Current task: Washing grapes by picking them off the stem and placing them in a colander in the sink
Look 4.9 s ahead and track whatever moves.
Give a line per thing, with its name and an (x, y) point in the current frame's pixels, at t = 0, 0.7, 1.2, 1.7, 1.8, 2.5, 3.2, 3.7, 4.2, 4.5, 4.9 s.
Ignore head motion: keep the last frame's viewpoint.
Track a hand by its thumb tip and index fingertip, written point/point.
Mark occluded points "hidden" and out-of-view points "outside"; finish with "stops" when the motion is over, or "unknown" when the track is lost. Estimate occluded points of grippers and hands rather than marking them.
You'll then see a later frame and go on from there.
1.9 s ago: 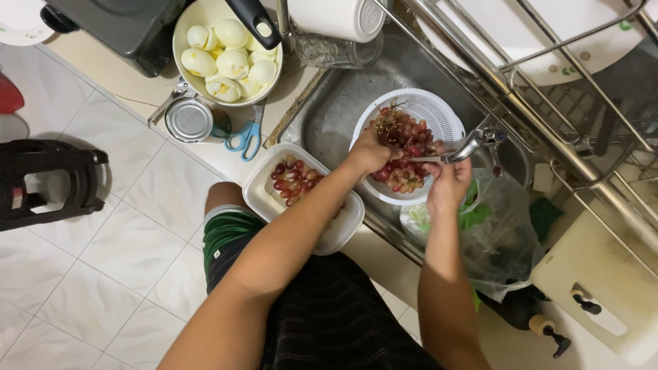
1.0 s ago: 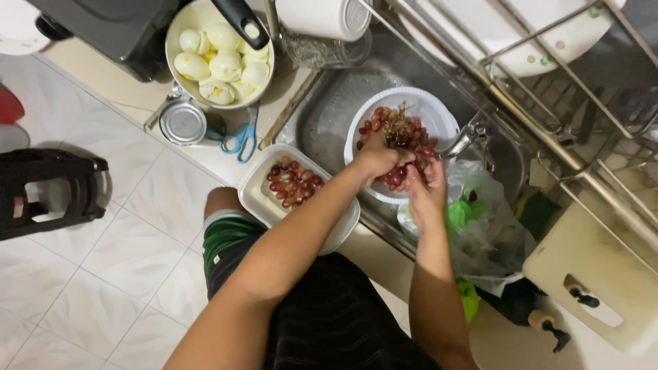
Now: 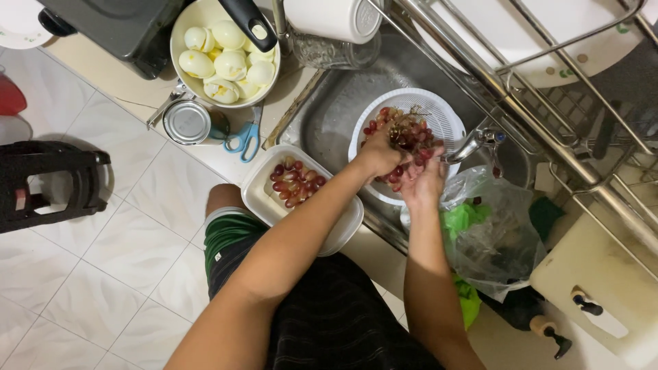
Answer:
bunch of red grapes on a stem: (406, 136) (409, 137) (409, 136) (402, 140) (400, 139) (395, 128) (391, 127) (395, 128) (397, 140) (402, 143) (396, 137)
left hand: (411, 158)/(401, 131) (415, 160)/(404, 131) (414, 158)/(409, 133) (408, 160)/(402, 132) (407, 157)/(400, 129) (407, 146)/(387, 119) (397, 142)/(384, 119) (399, 141)/(385, 120) (407, 158)/(396, 135) (409, 157)/(402, 134) (402, 151)/(397, 132)
right hand: (444, 149)/(430, 156) (432, 153)/(417, 150) (450, 138)/(431, 147) (452, 140)/(442, 150) (448, 138)/(442, 148) (427, 156)/(424, 155) (410, 163)/(419, 156) (409, 158)/(414, 150) (416, 155)/(423, 152) (425, 154)/(433, 154) (423, 151)/(424, 145)

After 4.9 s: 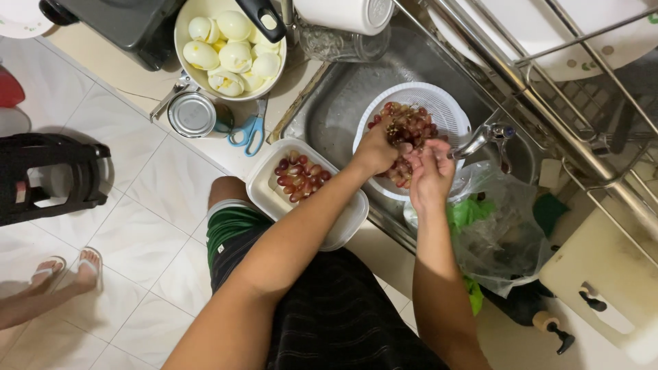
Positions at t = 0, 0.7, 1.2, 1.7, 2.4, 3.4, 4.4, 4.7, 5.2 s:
bunch of red grapes on a stem: (401, 133) (404, 124) (401, 124) (405, 125) (418, 128) (405, 134) (411, 129) stops
left hand: (407, 147)/(402, 127) (416, 137)/(402, 120) (416, 131)/(403, 130) (427, 148)/(421, 132) (427, 141)/(421, 114) (427, 151)/(408, 130) (413, 147)/(403, 124) (413, 142)/(402, 120) (413, 143)/(399, 121)
right hand: (428, 147)/(429, 141) (498, 220)/(502, 211) (420, 162)/(425, 147) (402, 167)/(409, 144) (426, 153)/(429, 151) (438, 147)/(423, 148) (433, 148)/(430, 146) (430, 149)/(432, 147) (434, 147)/(436, 145)

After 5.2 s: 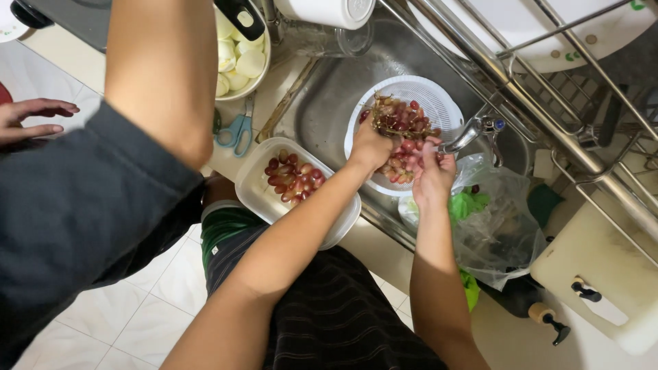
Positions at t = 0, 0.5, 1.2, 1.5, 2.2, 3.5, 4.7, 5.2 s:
bunch of red grapes on a stem: (400, 121) (396, 121) (398, 122) (400, 130) (401, 133) (394, 116) (492, 212) (492, 212)
left hand: (406, 139)/(392, 116) (408, 136)/(392, 111) (406, 142)/(393, 118) (402, 149)/(399, 134) (400, 166)/(402, 147) (403, 121)/(407, 104) (418, 195)/(430, 166) (363, 144)/(371, 114)
right hand: (428, 141)/(430, 140) (423, 147)/(425, 135) (429, 148)/(423, 142) (424, 146)/(424, 140) (437, 139)/(426, 141) (399, 150)/(402, 145) (521, 232)/(553, 222) (413, 171)/(412, 166)

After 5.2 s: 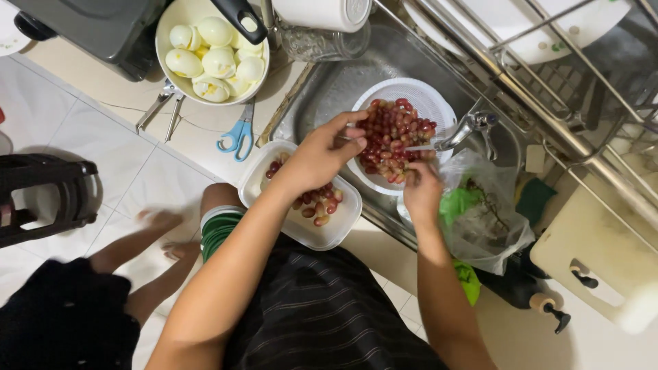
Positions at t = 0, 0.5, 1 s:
right hand: (410, 171)/(409, 166) (408, 173)/(409, 168) (424, 169)/(422, 169)

